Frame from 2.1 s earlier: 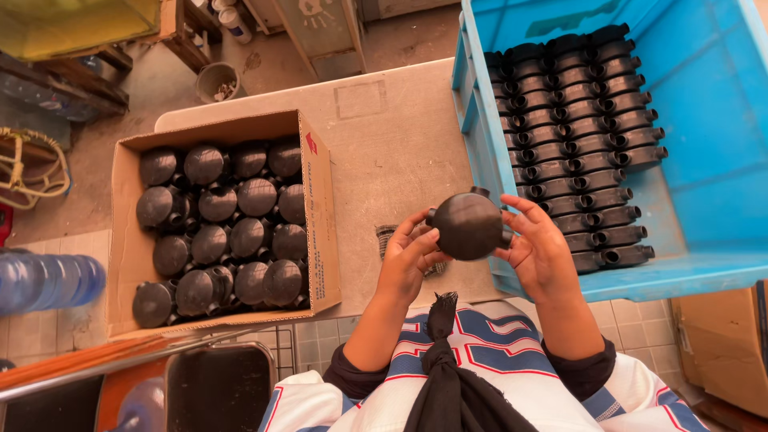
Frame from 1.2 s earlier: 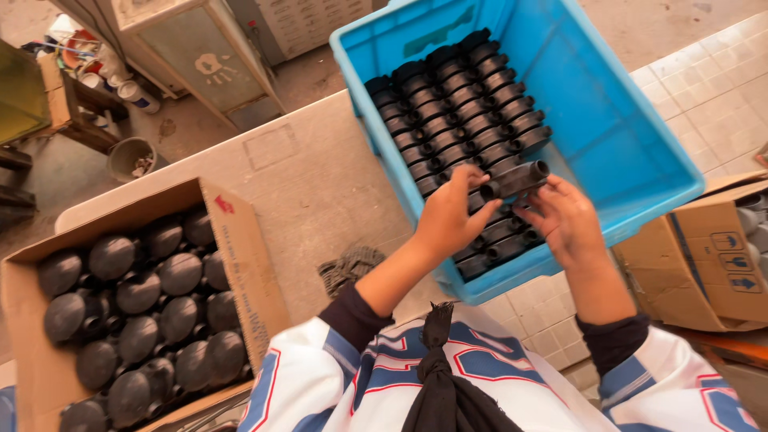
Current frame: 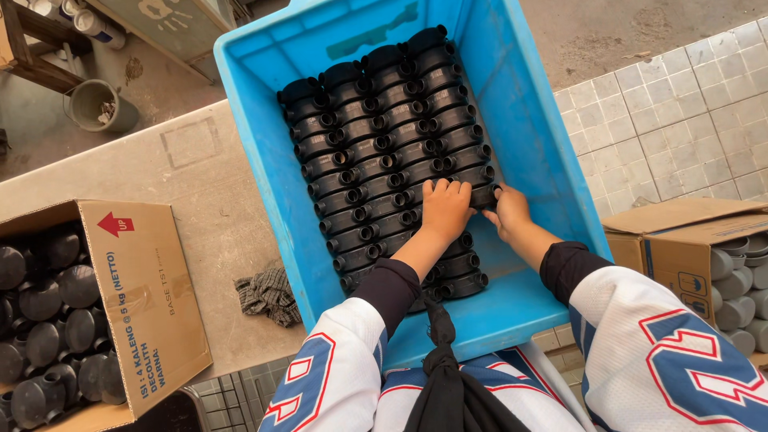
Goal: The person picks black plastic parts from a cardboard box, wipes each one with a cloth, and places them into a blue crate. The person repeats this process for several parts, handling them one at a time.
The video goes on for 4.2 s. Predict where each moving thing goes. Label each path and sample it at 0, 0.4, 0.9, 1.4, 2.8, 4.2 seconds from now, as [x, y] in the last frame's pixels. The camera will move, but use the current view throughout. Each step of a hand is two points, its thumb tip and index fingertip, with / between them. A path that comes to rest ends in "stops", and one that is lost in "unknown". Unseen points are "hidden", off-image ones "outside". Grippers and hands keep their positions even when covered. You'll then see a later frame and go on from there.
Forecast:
black round plastic part: [479, 196] [481, 194] [477, 194] [483, 193] [433, 235] [433, 235]
black round plastic part: [7, 268] [7, 268] [7, 268] [7, 268] [7, 268] [43, 273]
left hand: [473, 216]/[469, 197] [476, 217]/[471, 189] [471, 219]/[471, 174] [482, 211]/[482, 174] [187, 255]/[198, 228] outside
right hand: [498, 194]/[502, 189] [501, 195]/[504, 186] [499, 191]/[501, 186] [497, 171]/[501, 184] [241, 226]/[231, 224] [25, 300]/[36, 276]

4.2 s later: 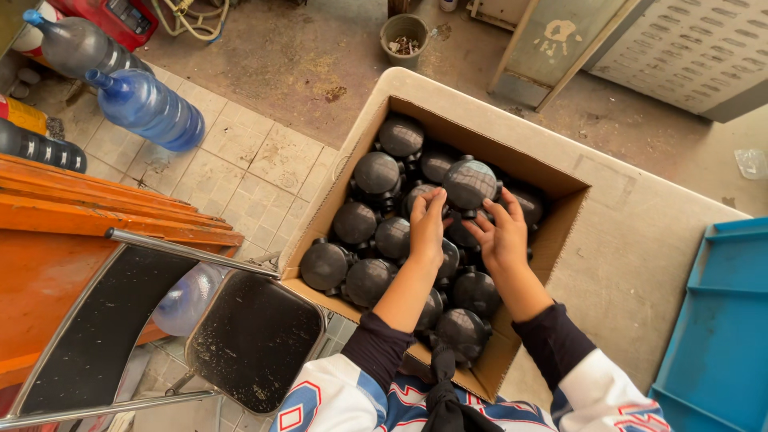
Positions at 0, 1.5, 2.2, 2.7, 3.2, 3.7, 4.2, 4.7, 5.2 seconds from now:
black round plastic part: [469, 185] [590, 369] [574, 345] [588, 368] [618, 407] [600, 372] [578, 358] [576, 350] [593, 367]
gray patterned cloth: hidden [634, 354] [619, 330] [638, 346] [669, 383] [697, 393] [620, 361] [612, 354] [597, 351]
left hand: [447, 193]/[445, 192] [604, 365]/[625, 377] [586, 331]/[623, 336] [606, 382]/[627, 352] outside/[668, 412] outside/[618, 367] [585, 362]/[605, 337] [598, 360]/[597, 339] outside/[617, 359]
right hand: [487, 210]/[499, 196] [678, 356]/[672, 349] [666, 363]/[711, 341] [699, 356]/[704, 343] [743, 412]/[727, 394] outside [691, 383]/[687, 377] [700, 397]/[671, 378] [645, 366]/[644, 372]

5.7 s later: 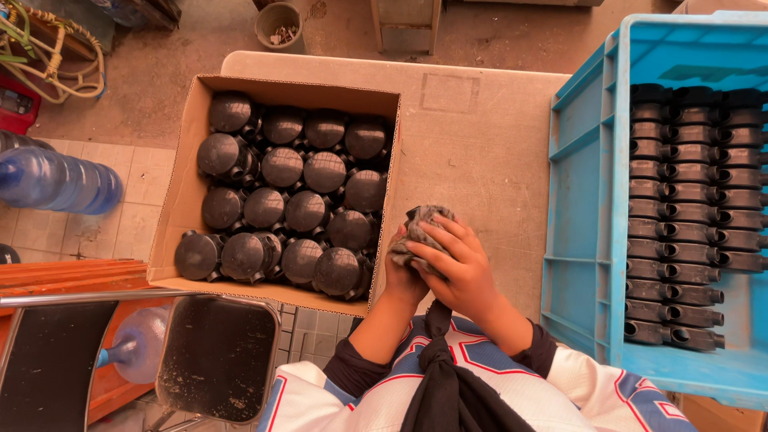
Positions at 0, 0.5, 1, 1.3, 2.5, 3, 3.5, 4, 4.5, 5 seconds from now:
black round plastic part: [416, 234] [431, 243] [425, 239] [440, 240] [457, 246] [437, 252] [458, 250] [521, 265] [686, 288] outside
gray patterned cloth: [425, 234] [484, 231] [503, 229] [464, 251] [460, 257] [488, 271] stops
left hand: [404, 235]/[436, 221] [401, 228]/[431, 222] [389, 217]/[429, 216] [421, 224]/[449, 226] [442, 249]/[472, 244] [445, 254]/[440, 240] [468, 326]/[427, 221] [537, 316]/[491, 226] [651, 268]/[685, 285] outside
right hand: [414, 266]/[411, 254] [495, 212]/[490, 197] [507, 217]/[515, 196] [467, 255]/[470, 245] [463, 290]/[460, 261] [487, 252]/[488, 242] [472, 294]/[490, 239] [558, 331]/[555, 279] [726, 318]/[756, 273] outside

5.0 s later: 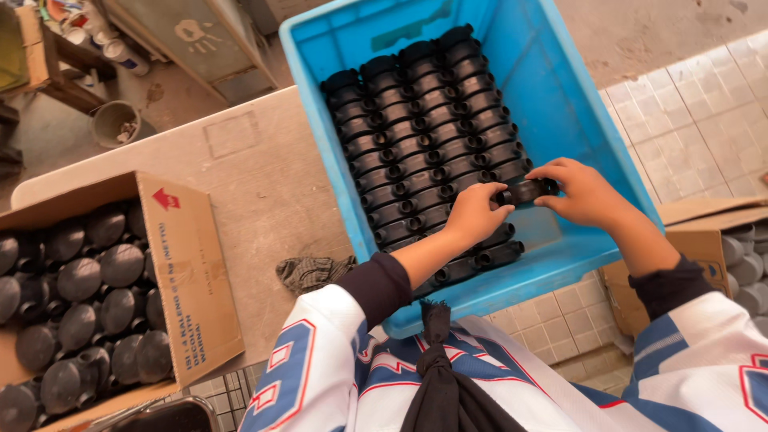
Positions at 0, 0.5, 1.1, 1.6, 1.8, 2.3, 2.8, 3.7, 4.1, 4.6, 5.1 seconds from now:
black round plastic part: [524, 191] [521, 192] [516, 189] [518, 188] [518, 187] [517, 187] hidden hidden hidden hidden [466, 225]
black round plastic part: [5, 298] [5, 298] [5, 298] [5, 298] [5, 298] [5, 298] [5, 298] [30, 305] [50, 297] [193, 237] [287, 288]
left hand: [518, 208]/[512, 188] [515, 203]/[511, 194] [506, 197]/[509, 188] [505, 197]/[506, 191] [509, 198]/[506, 191] [509, 189]/[502, 176] [266, 201]/[276, 189] outside outside [89, 305]/[113, 292] [217, 306]/[230, 290]
right hand: [538, 207]/[532, 183] [533, 196]/[534, 184] [526, 188]/[533, 180] [529, 188]/[538, 185] [528, 186]/[538, 185] [542, 169]/[540, 157] [299, 189]/[288, 180] outside/[22, 294] outside/[36, 293] [169, 265]/[172, 236] [268, 291]/[264, 276]

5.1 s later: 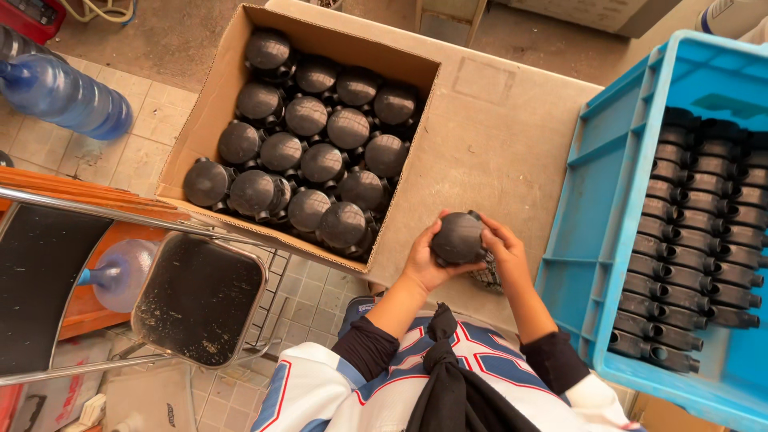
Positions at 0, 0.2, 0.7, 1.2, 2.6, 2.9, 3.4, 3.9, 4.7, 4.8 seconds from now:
black round plastic part: [460, 239] [441, 239] [463, 250] [493, 250] [471, 224] [495, 247] [480, 245] [472, 238] [478, 225] [478, 227]
gray patterned cloth: [486, 271] [485, 248] [458, 240] [516, 215] [473, 221] [514, 227] [461, 244] [464, 224] [474, 219] [467, 235]
left hand: [443, 219]/[450, 212] [413, 216]/[419, 210] [438, 219]/[454, 209] [465, 225]/[492, 222] [452, 202]/[479, 205] [471, 225]/[503, 220] [482, 213]/[506, 221] [461, 218]/[472, 216] [452, 199]/[466, 203] [455, 199]/[469, 203]
right hand: [483, 237]/[482, 221] [458, 255]/[463, 232] [445, 259]/[447, 252] [520, 190]/[532, 193] [487, 243]/[489, 229] [533, 214]/[536, 220] [463, 262]/[475, 264] [478, 234]/[476, 230] [458, 231]/[466, 211] [465, 226]/[465, 205]

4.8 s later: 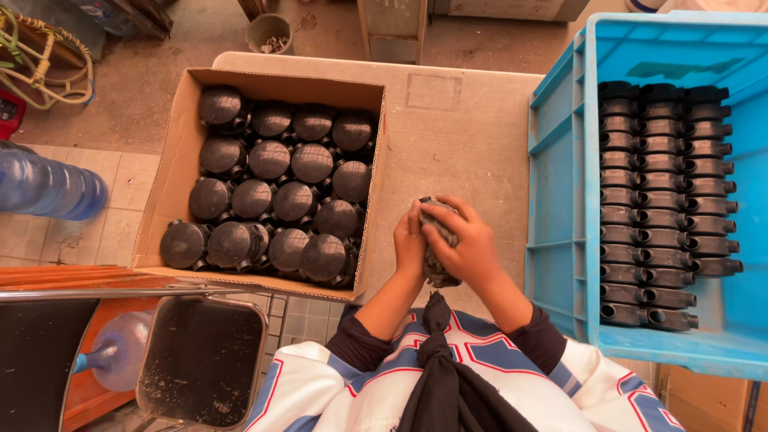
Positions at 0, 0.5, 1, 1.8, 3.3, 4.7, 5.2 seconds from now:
black round plastic part: [434, 234] [432, 237] [425, 221] [443, 223] [423, 234] [419, 217] [411, 226]
gray patterned cloth: [439, 240] [443, 236] [502, 258] [443, 239] [487, 245] [469, 256] [474, 249]
left hand: [419, 209]/[434, 209] [427, 220]/[444, 225] [396, 199]/[421, 210] [420, 217]/[434, 200] [412, 214]/[398, 227] [391, 206]/[394, 224] [397, 214]/[384, 229]
right hand: [430, 234]/[425, 214] [419, 245]/[417, 234] [545, 218]/[532, 224] [427, 270]/[424, 254] [481, 233]/[474, 223] [444, 285]/[437, 251] [445, 274]/[437, 249]

